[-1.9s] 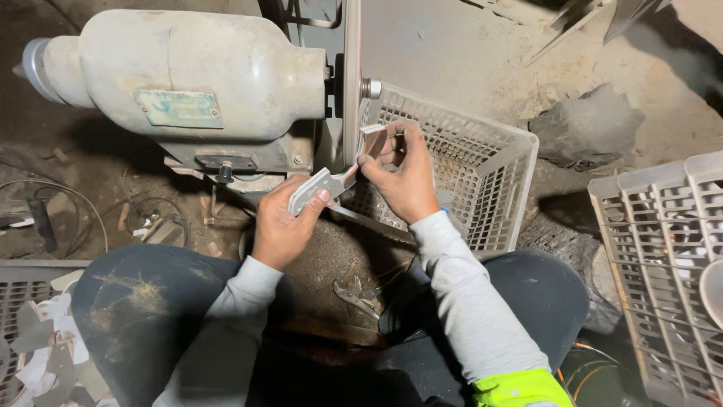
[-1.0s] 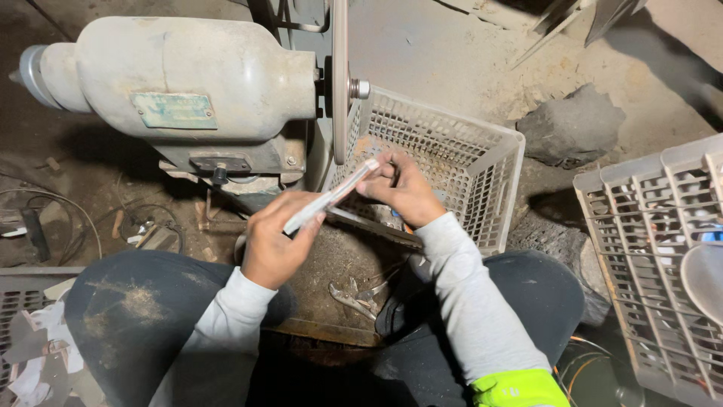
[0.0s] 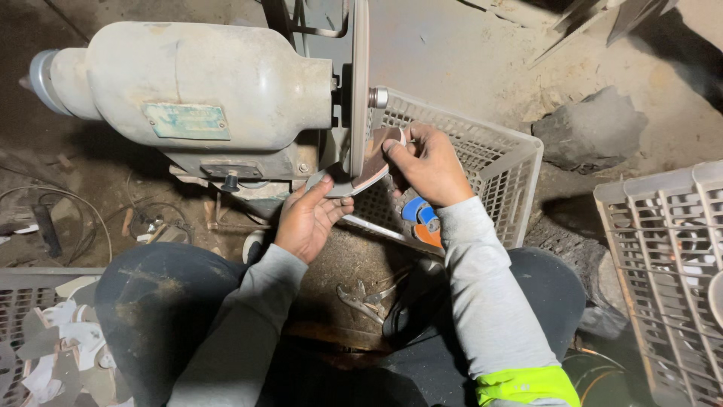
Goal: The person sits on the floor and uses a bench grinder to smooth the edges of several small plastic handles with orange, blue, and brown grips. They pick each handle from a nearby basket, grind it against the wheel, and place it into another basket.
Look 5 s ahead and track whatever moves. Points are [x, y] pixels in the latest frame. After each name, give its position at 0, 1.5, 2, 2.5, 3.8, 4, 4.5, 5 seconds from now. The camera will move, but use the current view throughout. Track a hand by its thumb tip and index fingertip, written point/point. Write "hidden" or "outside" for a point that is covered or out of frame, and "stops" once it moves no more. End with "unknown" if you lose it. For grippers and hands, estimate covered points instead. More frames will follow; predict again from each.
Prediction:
curved brown and gray handle: [357, 182] [335, 197] [339, 202] [366, 180] [327, 207] [329, 201] [347, 186] [335, 198]
left hand: [325, 177]/[336, 175] [301, 187]/[309, 182] [306, 198]/[308, 185] [336, 183]/[348, 176] [294, 195]/[303, 186] [301, 195]/[305, 180] [314, 176]/[327, 182] [299, 184]/[312, 185]
right hand: [388, 143]/[391, 151] [369, 177]/[371, 185] [384, 185]/[382, 186] [401, 145]/[398, 145] [370, 200]/[368, 201] [376, 201]/[371, 201] [385, 163]/[386, 171] [369, 186]/[368, 193]

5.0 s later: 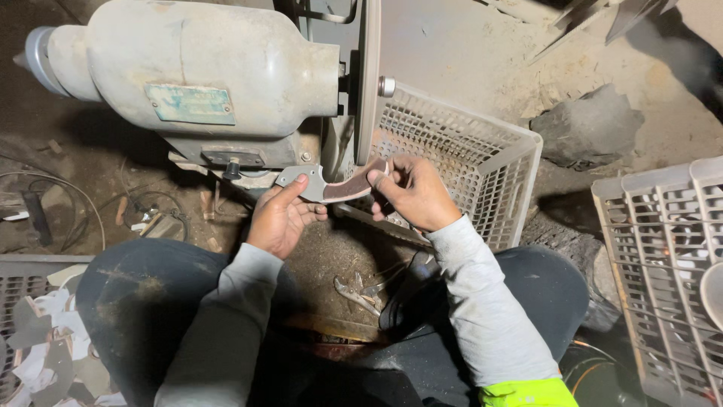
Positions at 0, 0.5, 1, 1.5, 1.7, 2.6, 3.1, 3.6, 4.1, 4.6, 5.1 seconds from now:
curved brown and gray handle: [337, 190] [347, 187] [377, 168] [358, 174] [345, 181] [370, 175] [370, 171] [340, 183] [338, 214] [349, 216] [365, 179]
left hand: [301, 176]/[313, 177] [323, 187]/[327, 171] [341, 174]/[360, 176] [323, 173]/[339, 179] [314, 177]/[329, 181] [338, 176]/[354, 178] [334, 169]/[350, 173] [308, 176]/[324, 179] [318, 229]/[322, 211] [330, 237]/[329, 222] [333, 177]/[342, 172]
right hand: [372, 178]/[371, 186] [397, 180]/[391, 173] [412, 134]/[412, 134] [392, 144]/[393, 148] [379, 155]/[379, 158] [408, 152]/[409, 153] [401, 141]/[404, 141] [375, 162]/[373, 164] [386, 213]/[378, 198] [399, 216]/[393, 194] [406, 150]/[405, 152]

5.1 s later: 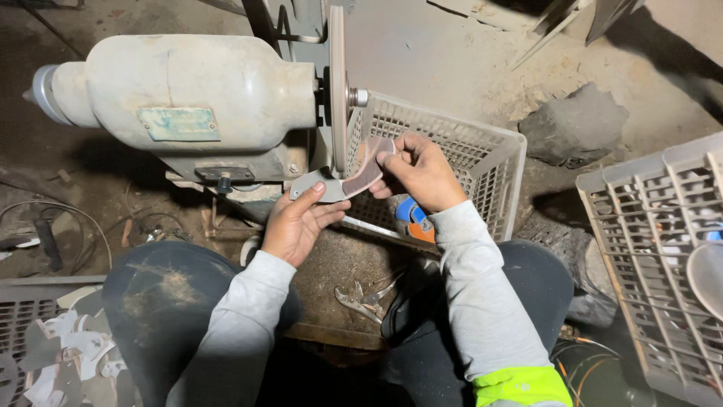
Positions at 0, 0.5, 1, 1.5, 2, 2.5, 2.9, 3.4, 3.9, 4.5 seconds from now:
curved brown and gray handle: [348, 185] [354, 174] [337, 185] [309, 219] [323, 220] [370, 232] [373, 234] [388, 242] [375, 176] [372, 166]
left hand: [317, 186]/[328, 180] [324, 183]/[334, 179] [306, 185]/[317, 183] [279, 231]/[280, 212] [286, 217]/[291, 199] [375, 276]/[378, 261] [385, 274]/[387, 263] [390, 270]/[394, 260] [406, 219]/[399, 205] [419, 191]/[414, 181]
right hand: [384, 156]/[384, 158] [382, 139]/[385, 144] [365, 156]/[367, 159] [352, 233]/[343, 217] [371, 220]/[367, 233] [396, 197]/[383, 204] [406, 191]/[398, 196] [386, 220]/[371, 215] [386, 188]/[379, 159] [384, 171]/[375, 144]

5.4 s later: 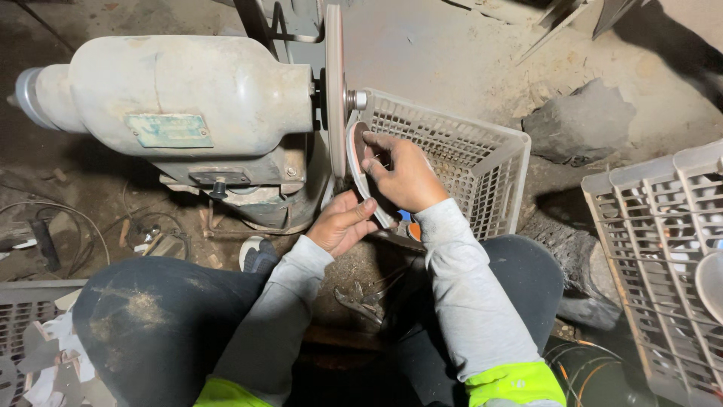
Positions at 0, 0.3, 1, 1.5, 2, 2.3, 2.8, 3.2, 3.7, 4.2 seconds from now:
curved brown and gray handle: [361, 179] [357, 175] [376, 197] [377, 172] [365, 158] [362, 156] [362, 167] [361, 150] [391, 229] [398, 220]
left hand: [370, 202]/[386, 191] [356, 191]/[376, 190] [377, 240]/[399, 227] [402, 223]/[417, 209] [414, 192]/[429, 183] [413, 190]/[427, 182] [368, 200]/[379, 185] [359, 177]/[369, 167] [412, 255]/[417, 249] [363, 241]/[377, 238]
right hand: [366, 163]/[367, 135] [363, 153]/[370, 130] [384, 188]/[391, 178] [380, 181]/[379, 148] [382, 168]/[367, 146] [381, 165]/[371, 144] [361, 142]/[366, 136] [363, 116]/[366, 114] [396, 221]/[389, 202] [429, 193]/[433, 172]

